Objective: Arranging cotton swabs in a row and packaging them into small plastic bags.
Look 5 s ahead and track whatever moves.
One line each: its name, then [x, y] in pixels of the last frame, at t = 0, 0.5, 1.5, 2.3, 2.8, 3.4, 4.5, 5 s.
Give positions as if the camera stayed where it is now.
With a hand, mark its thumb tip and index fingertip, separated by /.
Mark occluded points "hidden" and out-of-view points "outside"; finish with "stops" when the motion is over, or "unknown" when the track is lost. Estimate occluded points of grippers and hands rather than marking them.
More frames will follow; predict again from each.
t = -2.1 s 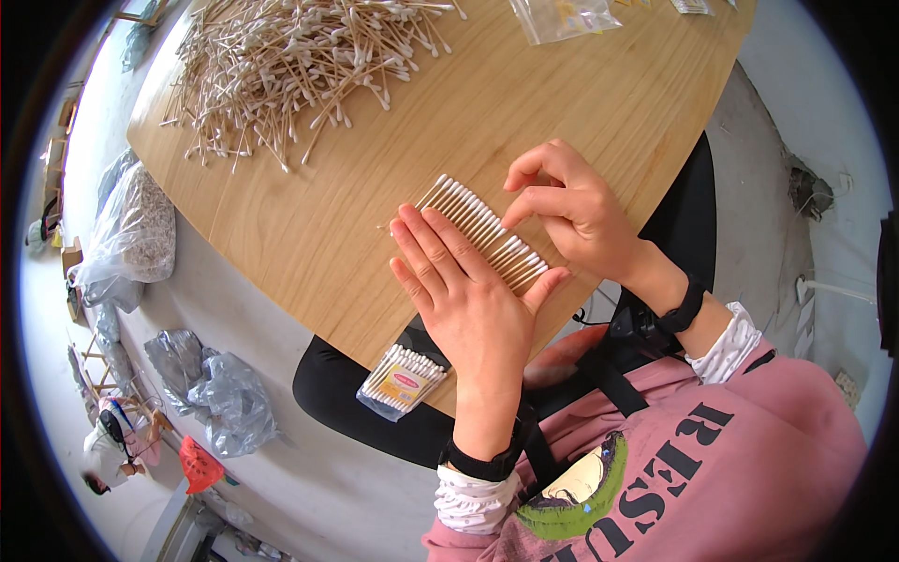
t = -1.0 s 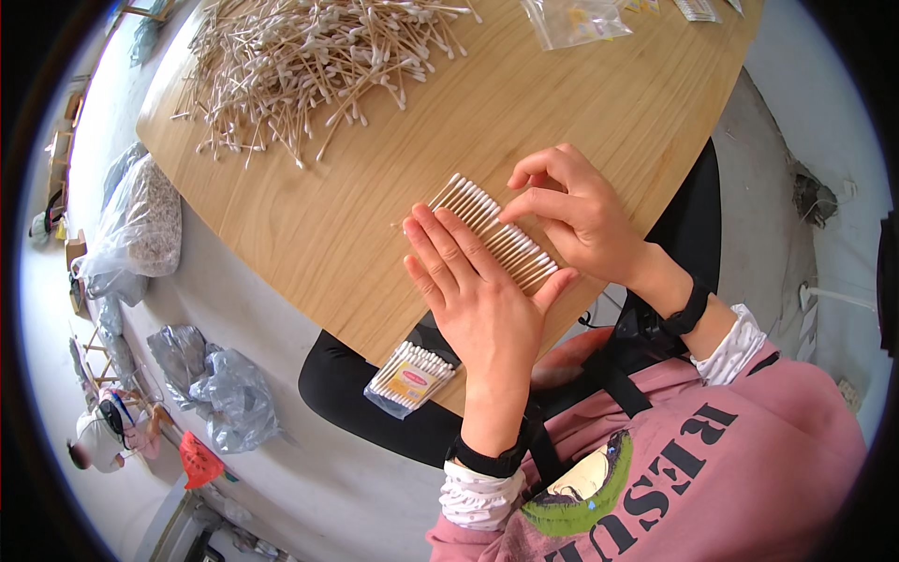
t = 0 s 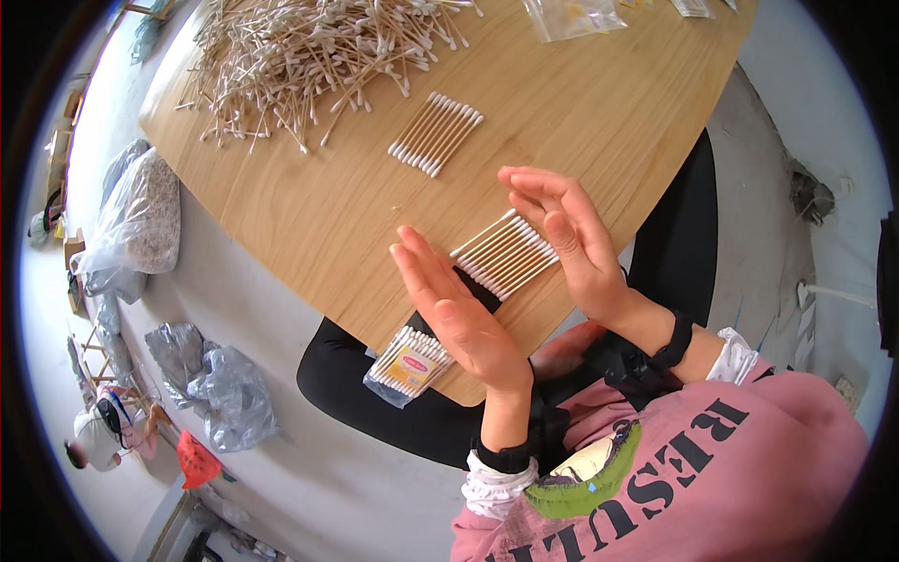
small plastic packet of cotton swabs with yellow label: [409, 365] [409, 365] [409, 365] [421, 350] [427, 345] hidden [409, 365] [409, 365]
row of cotton swabs: [506, 256] [491, 258] [467, 268] [451, 297] [439, 326] hidden hidden hidden
row of cotton swabs: [435, 135] [435, 135] [435, 135] [435, 135] [435, 135] [435, 135] [490, 179] [492, 232]
small bunch of cotton swabs: hidden hidden hidden hidden hidden hidden [457, 13] [481, 143]
left hand: [429, 308]/[395, 245] [410, 345]/[375, 282] [390, 312]/[367, 254] [362, 339]/[385, 345] [366, 333]/[395, 317] [367, 331]/[391, 319] [577, 230]/[469, 184] [573, 238]/[466, 188]
right hand: [549, 212]/[519, 176] [467, 216]/[449, 162] [431, 232]/[402, 190] [424, 260]/[380, 233] [409, 299]/[368, 272] [373, 368]/[335, 315] [459, 37]/[466, 21] [520, 128]/[514, 124]

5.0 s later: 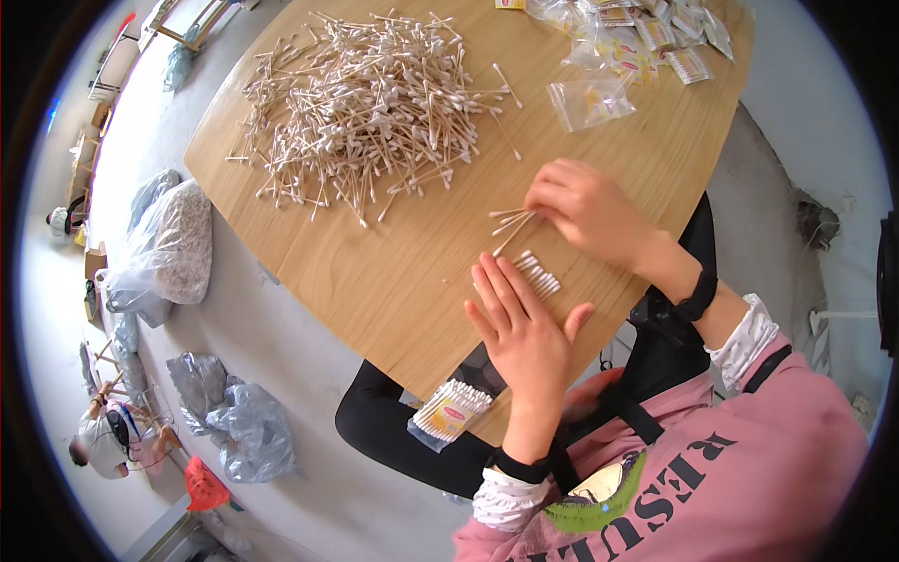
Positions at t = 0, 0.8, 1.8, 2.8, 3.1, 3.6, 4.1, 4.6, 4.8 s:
row of cotton swabs: [532, 278] [532, 278] [532, 278] [532, 278] [532, 278] [534, 295] stops
small bunch of cotton swabs: [513, 223] [500, 260] [500, 278] hidden hidden hidden hidden hidden hidden
left hand: [589, 302]/[499, 262] [570, 292]/[470, 252] [446, 356]/[409, 296] [449, 364]/[418, 298] [444, 369]/[422, 301] [595, 320]/[496, 281] [589, 324]/[498, 288] unknown
right hand: [545, 209]/[539, 207] [520, 248]/[512, 246] [541, 234]/[505, 216] [591, 268]/[530, 226] [585, 263]/[525, 228] [598, 259]/[576, 220] [584, 300]/[574, 310] stops

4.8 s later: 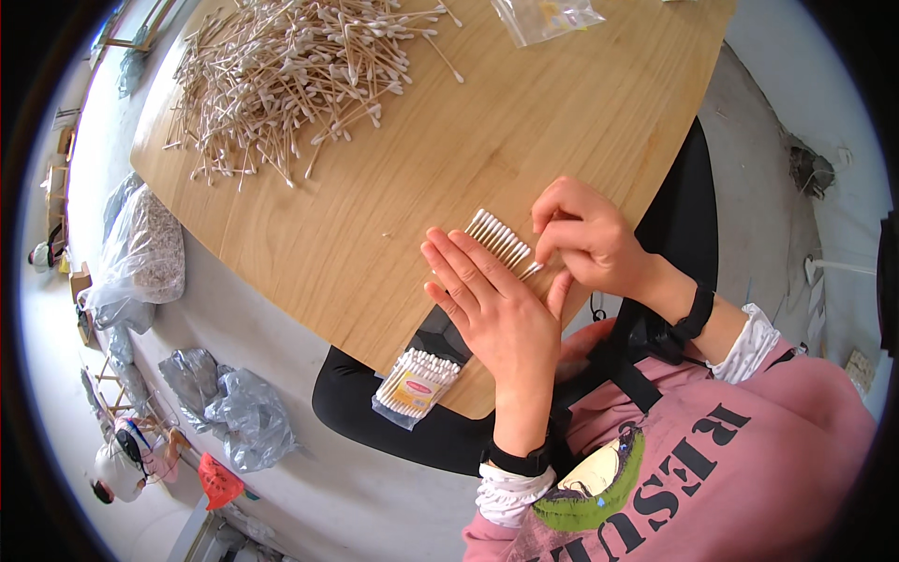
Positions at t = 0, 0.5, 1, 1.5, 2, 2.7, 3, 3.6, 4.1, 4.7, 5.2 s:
row of cotton swabs: [499, 244] [497, 243] [500, 246] [501, 248] [507, 252] [508, 256] [506, 257] [493, 283] [482, 300] [471, 305] [454, 327]
right hand: [554, 244]/[547, 256] [553, 230]/[543, 245] [545, 220]/[532, 240] [533, 218]/[528, 231] [538, 209]/[519, 225] [523, 212]/[509, 219] [519, 215]/[509, 215] [534, 197]/[509, 166] [462, 260]/[432, 208] [451, 273]/[400, 243] unknown

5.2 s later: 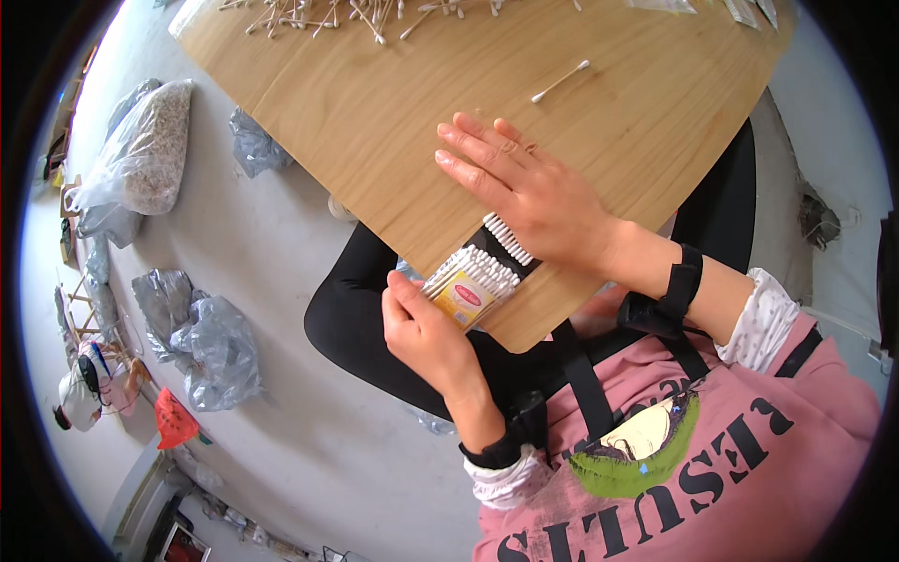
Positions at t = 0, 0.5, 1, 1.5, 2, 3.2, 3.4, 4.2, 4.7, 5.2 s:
small plastic packet of cotton swabs with yellow label: [464, 289] [468, 289] [467, 289] [465, 290] [444, 297] [598, 219] [594, 220] [612, 221] [593, 221] [597, 226]
row of cotton swabs: [516, 242] [492, 263] hidden hidden hidden hidden hidden hidden hidden hidden
left hand: [389, 271]/[425, 291] [397, 263]/[440, 279] [398, 262]/[428, 270] [482, 312]/[441, 263] [462, 289]/[426, 276] [572, 227]/[564, 208] [556, 234]/[561, 209] [582, 239]/[575, 209] [577, 244]/[573, 209] [574, 247]/[573, 231]

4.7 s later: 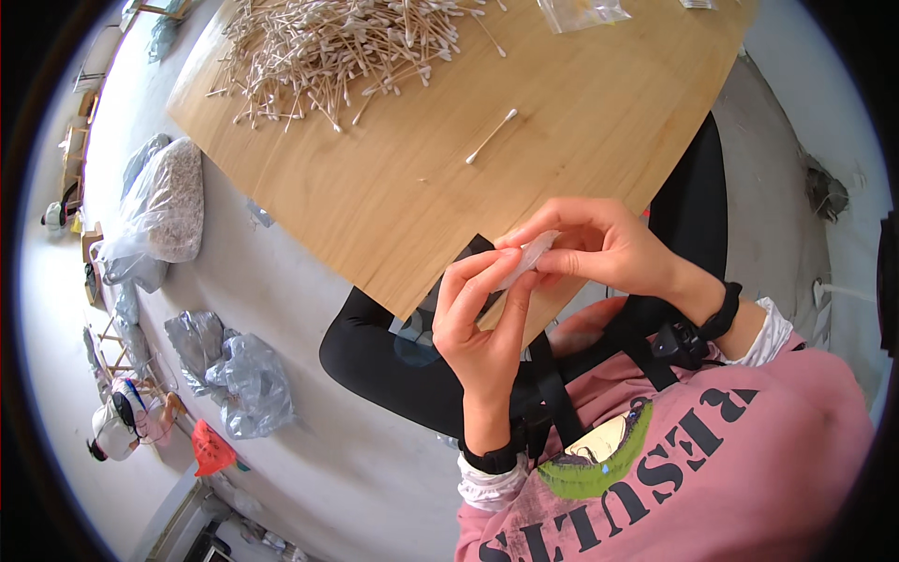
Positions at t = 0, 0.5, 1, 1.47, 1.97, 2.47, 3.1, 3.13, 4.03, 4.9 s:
small plastic packet of cotton swabs with yellow label: [524, 261] [528, 265] [522, 268] [523, 258] [532, 258] [529, 262] [517, 259] [517, 266] [552, 414] outside
left hand: [527, 277]/[513, 249] [523, 281]/[514, 269] [517, 288]/[501, 266] [518, 287]/[506, 265] [529, 282]/[513, 259] [525, 283]/[520, 268] [502, 274]/[479, 251] [503, 275]/[480, 253] [515, 374]/[510, 383] [430, 376]/[429, 374]
right hand: [537, 284]/[507, 253] [542, 256]/[532, 258] [538, 269]/[527, 265] [549, 254]/[545, 250] [553, 263]/[541, 258] [556, 263]/[548, 263] [542, 262]/[531, 253] [541, 259]/[531, 252] [555, 374]/[557, 374] outside

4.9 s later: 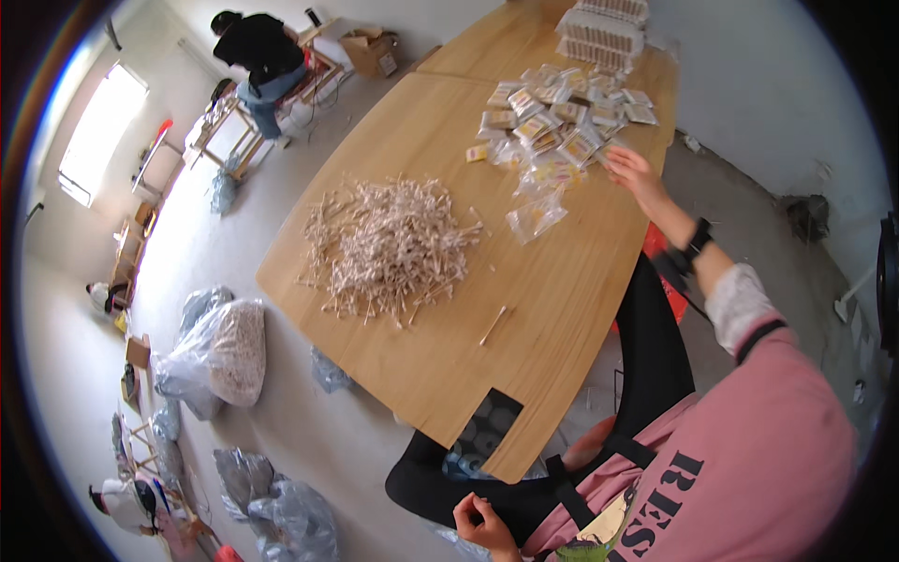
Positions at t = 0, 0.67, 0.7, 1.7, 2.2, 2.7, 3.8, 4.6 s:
empty clear plastic bag: [535, 219] [535, 219] [535, 219] [535, 219] [523, 380] [531, 438] [462, 493] [470, 455]
left hand: [474, 497]/[472, 495] [486, 489]/[484, 488] [486, 489]/[484, 488] [471, 498]/[472, 497] [513, 443]/[502, 422] [543, 465]/[546, 460] [475, 492]/[458, 482] [491, 462]/[453, 431]
right hand: [613, 160]/[608, 150] [675, 317]/[689, 288] [676, 316]/[691, 288] [585, 239]/[581, 212] [592, 369]/[570, 353] [559, 471]/[544, 459] [508, 477]/[497, 459] [566, 414]/[551, 395]

